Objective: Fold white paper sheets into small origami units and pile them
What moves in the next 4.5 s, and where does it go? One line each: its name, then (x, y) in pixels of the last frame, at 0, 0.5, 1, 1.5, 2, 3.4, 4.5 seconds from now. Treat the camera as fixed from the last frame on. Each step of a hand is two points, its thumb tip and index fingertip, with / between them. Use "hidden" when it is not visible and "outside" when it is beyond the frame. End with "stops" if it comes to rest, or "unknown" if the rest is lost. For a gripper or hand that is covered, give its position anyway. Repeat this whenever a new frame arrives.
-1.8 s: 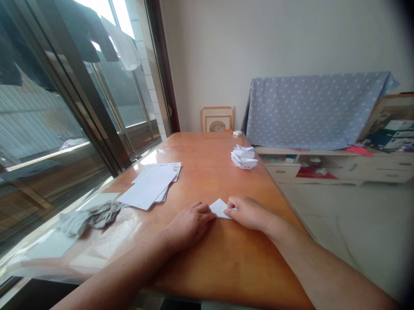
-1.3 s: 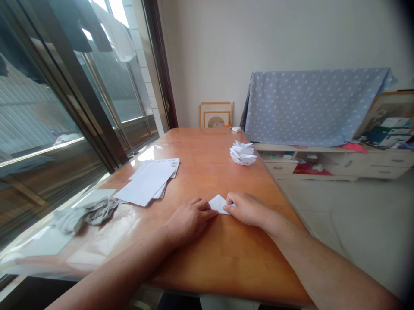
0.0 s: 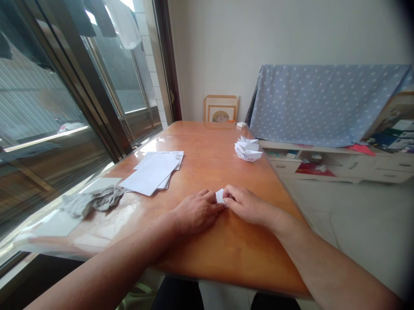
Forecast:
folded white origami paper: (221, 198) (224, 199) (224, 199) (222, 200) (221, 199) (223, 198) (217, 181)
left hand: (219, 214)/(224, 211) (220, 214)/(227, 209) (224, 221)/(228, 211) (207, 219)/(214, 208) (198, 214)/(202, 207) (217, 203)/(221, 185) (219, 178)/(221, 177)
right hand: (227, 199)/(227, 202) (237, 199)/(239, 204) (238, 200)/(238, 204) (238, 201)/(238, 205) (238, 202)/(238, 205) (235, 200)/(236, 201) (231, 169)/(229, 175)

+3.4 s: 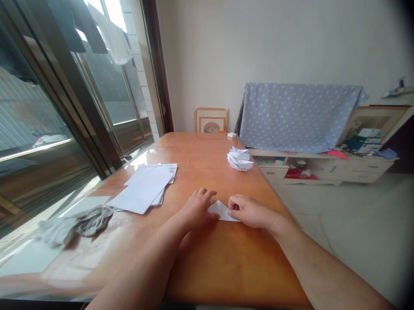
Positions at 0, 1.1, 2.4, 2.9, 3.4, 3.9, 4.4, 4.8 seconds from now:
folded white origami paper: (221, 211) (214, 195) (220, 190) (221, 191) (227, 193) (227, 192) stops
left hand: (215, 216)/(218, 197) (216, 192)/(218, 191) (213, 184)/(219, 195) (214, 185)/(222, 195) (222, 188)/(225, 198) (221, 196)/(221, 184) stops
right hand: (232, 212)/(234, 213) (227, 182)/(225, 187) (231, 189)/(222, 190) (230, 192)/(222, 190) (229, 194)/(229, 200) (228, 195)/(230, 196) (226, 192)/(227, 190) (227, 192)/(227, 186)

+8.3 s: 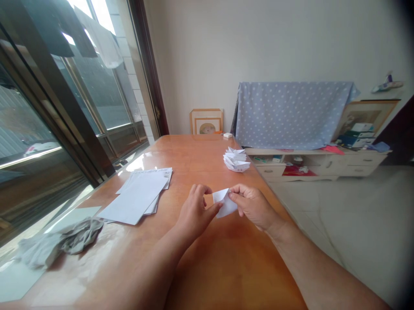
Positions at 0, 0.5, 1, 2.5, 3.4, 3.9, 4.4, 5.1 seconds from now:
folded white origami paper: (224, 202) (224, 207) (224, 209) (221, 192) (218, 196) (222, 207) (221, 209) (220, 213)
left hand: (219, 205)/(211, 197) (216, 203)/(217, 206) (219, 206)/(221, 208) (212, 201)/(216, 203) (213, 198)/(216, 204) (216, 204)/(219, 204) (219, 201)/(219, 204) (219, 203)/(217, 209)
right hand: (230, 194)/(229, 199) (226, 199)/(228, 201) (227, 200)/(231, 205) (235, 186)/(235, 192) (227, 201)/(224, 201) (229, 196)/(223, 195) (227, 203)/(224, 196) (227, 201)/(227, 208)

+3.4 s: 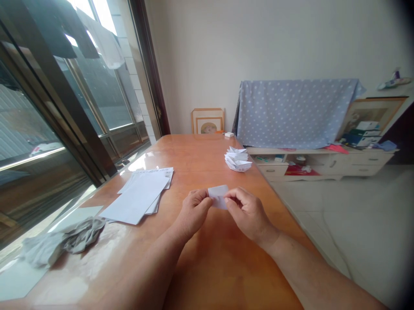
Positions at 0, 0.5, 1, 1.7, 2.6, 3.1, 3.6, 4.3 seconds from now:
folded white origami paper: (219, 196) (223, 208) (222, 209) (221, 213) (223, 209) (218, 202) (217, 198) (223, 206)
left hand: (214, 198)/(217, 205) (216, 205)/(220, 205) (220, 201)/(220, 204) (221, 203)/(218, 209) (216, 205)/(220, 206) (206, 186)/(210, 191) (207, 184)/(219, 190) (224, 199)/(226, 196)
right hand: (228, 201)/(225, 201) (230, 196)/(224, 195) (228, 204)/(225, 197) (228, 202)/(228, 208) (229, 200)/(227, 199) (226, 197)/(228, 199) (227, 194)/(226, 197) (229, 193)/(227, 191)

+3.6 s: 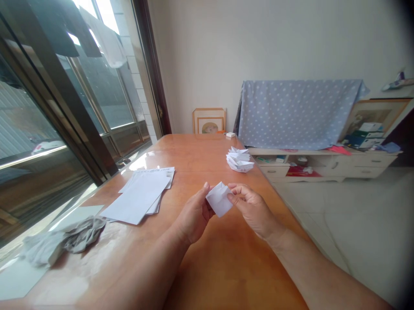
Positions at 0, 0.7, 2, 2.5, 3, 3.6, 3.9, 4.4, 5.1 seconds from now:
folded white origami paper: (220, 199) (226, 207) (235, 206) (231, 203) (229, 203) (222, 212) (227, 218) stops
left hand: (210, 185)/(222, 191) (227, 200)/(228, 197) (225, 202)/(220, 203) (224, 197)/(221, 205) (221, 195)/(218, 204) (214, 200)/(214, 198) (223, 217)/(231, 217) (226, 219)/(231, 223) (223, 222)/(231, 221)
right hand: (230, 195)/(229, 198) (232, 194)/(229, 192) (241, 192)/(242, 193) (240, 191)/(241, 192) (239, 193)/(240, 195) (232, 205)/(232, 207) (232, 210)/(233, 212) (232, 225)/(233, 224) (234, 208)/(244, 214)

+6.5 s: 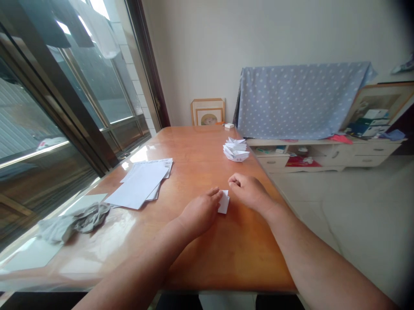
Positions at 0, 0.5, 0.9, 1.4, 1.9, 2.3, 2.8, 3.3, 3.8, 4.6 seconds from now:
left hand: (217, 205)/(225, 197) (229, 221)/(226, 201) (232, 226)/(224, 202) (234, 230)/(223, 203) (232, 224)/(225, 206) (231, 222)/(226, 215) (230, 228)/(229, 214) (231, 230)/(231, 213) (223, 217)/(230, 214) (217, 210)/(222, 201)
right hand: (233, 183)/(232, 186) (226, 190)/(230, 179) (224, 193)/(228, 181) (229, 192)/(229, 181) (225, 196)/(228, 182) (226, 195)/(228, 183) (225, 197)/(228, 183) (226, 195)/(228, 184) (228, 191)/(227, 182) (223, 193)/(223, 187)

